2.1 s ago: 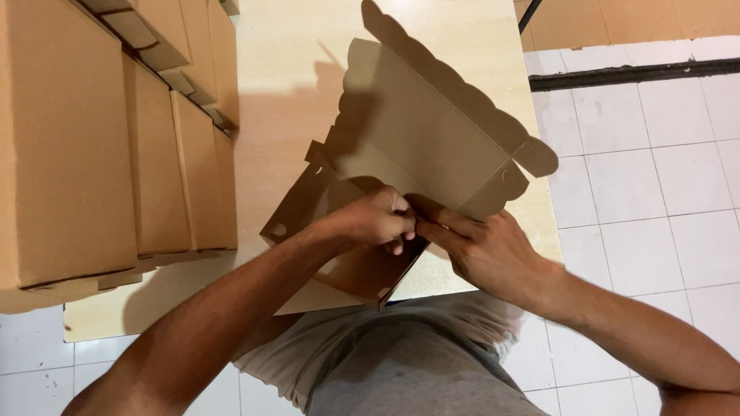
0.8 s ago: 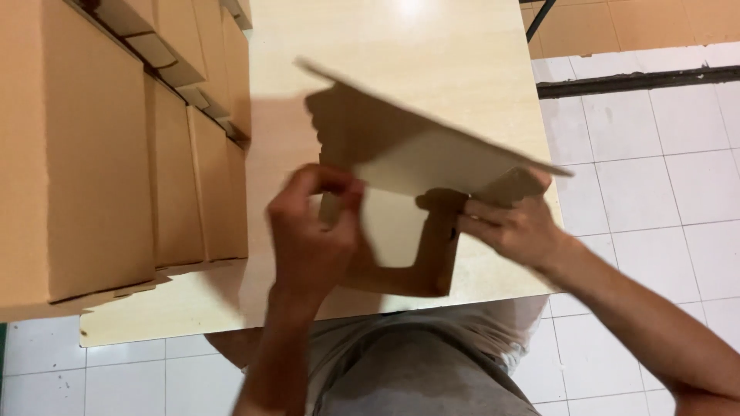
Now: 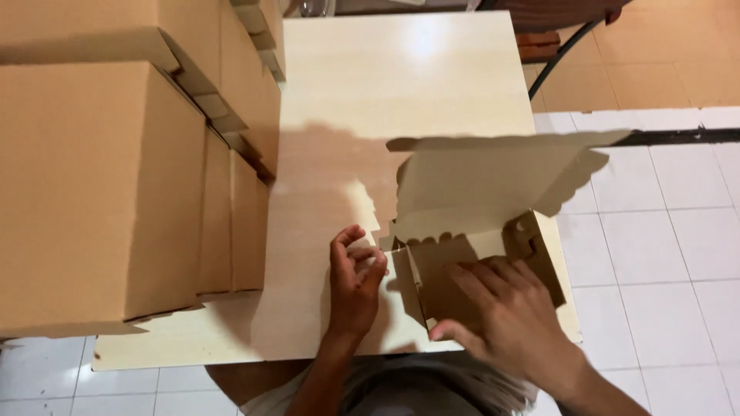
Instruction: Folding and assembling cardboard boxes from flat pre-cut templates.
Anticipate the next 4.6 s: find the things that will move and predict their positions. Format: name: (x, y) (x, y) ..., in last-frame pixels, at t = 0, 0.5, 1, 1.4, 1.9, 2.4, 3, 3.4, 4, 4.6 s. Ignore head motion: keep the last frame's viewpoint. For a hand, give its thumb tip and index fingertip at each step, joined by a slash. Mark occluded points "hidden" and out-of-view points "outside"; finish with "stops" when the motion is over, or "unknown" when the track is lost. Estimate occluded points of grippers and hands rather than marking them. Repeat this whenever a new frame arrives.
brown cardboard box with scalloped lid: (474, 229) (490, 225) (434, 192) (434, 189) (415, 197) (417, 198) (411, 205) (457, 219) (495, 218) (447, 233)
left hand: (382, 259)/(358, 233) (399, 262)/(397, 238) (403, 262)/(394, 238) (407, 248)/(394, 234) (372, 225)/(366, 212) (352, 238)/(368, 219) (303, 248)/(334, 205) (369, 307)/(391, 256) outside/(476, 255) (337, 284)/(401, 252)
right hand: (428, 334)/(451, 274) (438, 331)/(422, 283) (502, 294)/(460, 264) (447, 272)/(437, 269) (449, 280)/(436, 282) (446, 284)/(439, 286) (457, 286)/(448, 289) (427, 285)/(433, 195) (485, 314)/(461, 211) (425, 306)/(445, 194)

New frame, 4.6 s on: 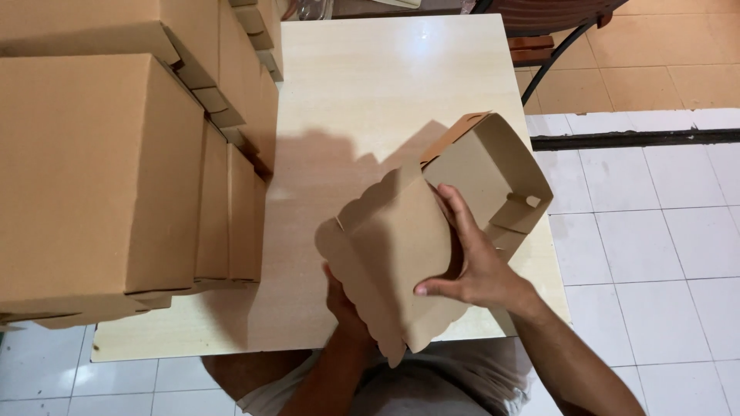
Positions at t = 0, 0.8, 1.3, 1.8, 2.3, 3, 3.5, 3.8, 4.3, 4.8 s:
brown cardboard box with scalloped lid: (437, 225) (421, 227) (430, 230) (429, 232) (426, 235) (404, 202) (405, 198) stops
left hand: (331, 276)/(393, 245) (317, 249)/(352, 235) (304, 249)/(350, 233) (280, 252)/(334, 222) (468, 336)/(464, 287) (414, 255)/(411, 257) (429, 251)/(421, 246) (438, 253)/(432, 251) (435, 248)/(430, 244) (450, 232)/(435, 240)
right hand: (416, 296)/(436, 188) (431, 264)/(436, 185) (423, 273)/(431, 210) (508, 268)/(500, 208) (504, 246)/(492, 244) (472, 257)/(464, 268) (467, 256)/(460, 265) (464, 242)/(457, 255) (466, 236)/(464, 251) (466, 235)/(463, 246)

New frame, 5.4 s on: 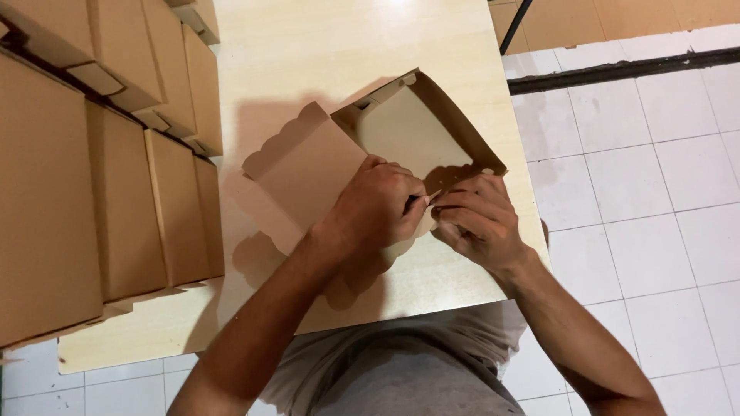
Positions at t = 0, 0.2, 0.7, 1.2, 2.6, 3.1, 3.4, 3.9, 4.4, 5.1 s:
brown cardboard box with scalloped lid: (372, 164) (374, 163) (376, 163) (376, 163) (359, 173) (355, 183) (356, 190) (353, 180) (354, 172) (346, 177)
left hand: (417, 201)/(409, 215) (420, 201)/(409, 216) (425, 199)/(419, 211) (428, 201)/(423, 212) (407, 202)/(424, 169) (402, 205)/(420, 193) (401, 195)/(415, 180) (417, 414)/(386, 407) (278, 293)/(294, 280) (333, 262)/(328, 255)
right hand: (434, 208)/(440, 225) (435, 205)/(439, 223) (437, 202)/(442, 223) (434, 207)/(442, 223) (412, 216)/(415, 214) (403, 214)/(415, 222) (413, 210)/(420, 218) (441, 210)/(414, 205) (396, 264)/(398, 244) (341, 277)/(350, 285)

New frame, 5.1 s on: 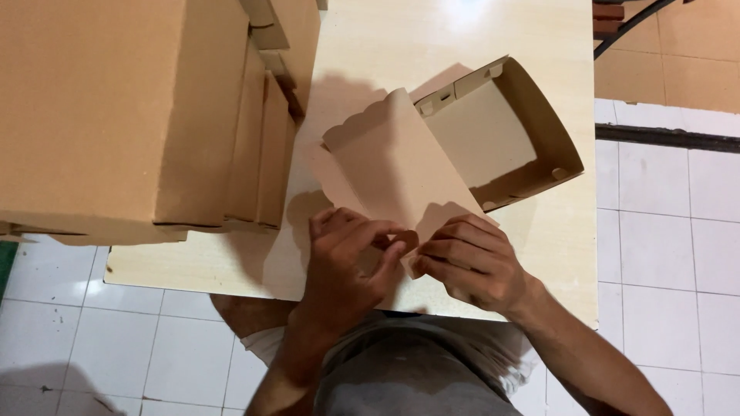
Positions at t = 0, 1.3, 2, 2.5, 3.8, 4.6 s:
brown cardboard box with scalloped lid: (445, 164) (453, 153) stops
left hand: (406, 242)/(402, 235) (418, 240)/(429, 240) (421, 243)/(425, 244) (421, 244)/(422, 244) (414, 247)/(426, 247) (417, 250)/(422, 248)
right hand: (420, 256)/(420, 268) (433, 241)/(434, 263) stops

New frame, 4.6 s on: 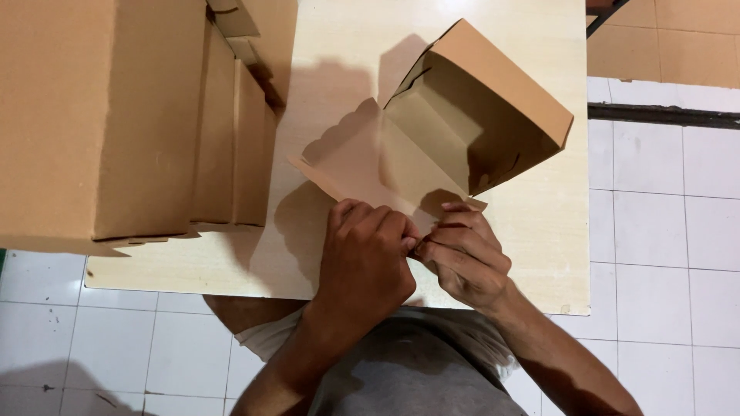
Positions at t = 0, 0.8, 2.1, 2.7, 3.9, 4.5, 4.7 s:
brown cardboard box with scalloped lid: (437, 139) (441, 139) (404, 150) (407, 143) (447, 111) (459, 126) (444, 131)
left hand: (406, 243)/(411, 241) (402, 243)/(415, 242) (400, 243)/(401, 217) (392, 239)/(404, 216) (423, 205)/(424, 209) (482, 218)/(482, 230) (476, 218)/(472, 225)
right hand: (424, 240)/(421, 257) (424, 239)/(418, 254) (406, 250)/(405, 257) (394, 257)/(412, 265) (582, 192)/(601, 198) (492, 241)/(503, 223) (505, 216)/(510, 224)

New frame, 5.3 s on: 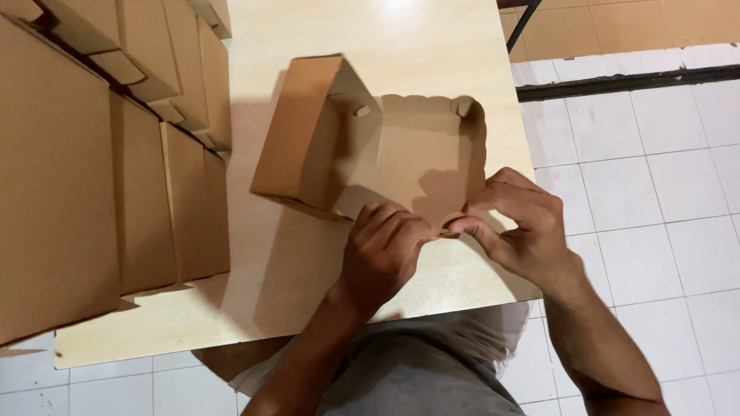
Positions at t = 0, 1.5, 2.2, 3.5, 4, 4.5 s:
brown cardboard box with scalloped lid: (372, 153) (353, 164) (349, 166) (350, 183) (342, 185) (341, 185)
left hand: (435, 223)/(430, 233) (433, 205)/(435, 214) (436, 216)/(428, 227) (431, 226)/(414, 242) (429, 217)/(418, 234) (424, 221)/(420, 235)
right hand: (447, 217)/(461, 222) (448, 224)/(448, 238) (448, 225)/(447, 242) (451, 241)/(435, 238) (445, 243)/(450, 267) (447, 227)/(443, 239)

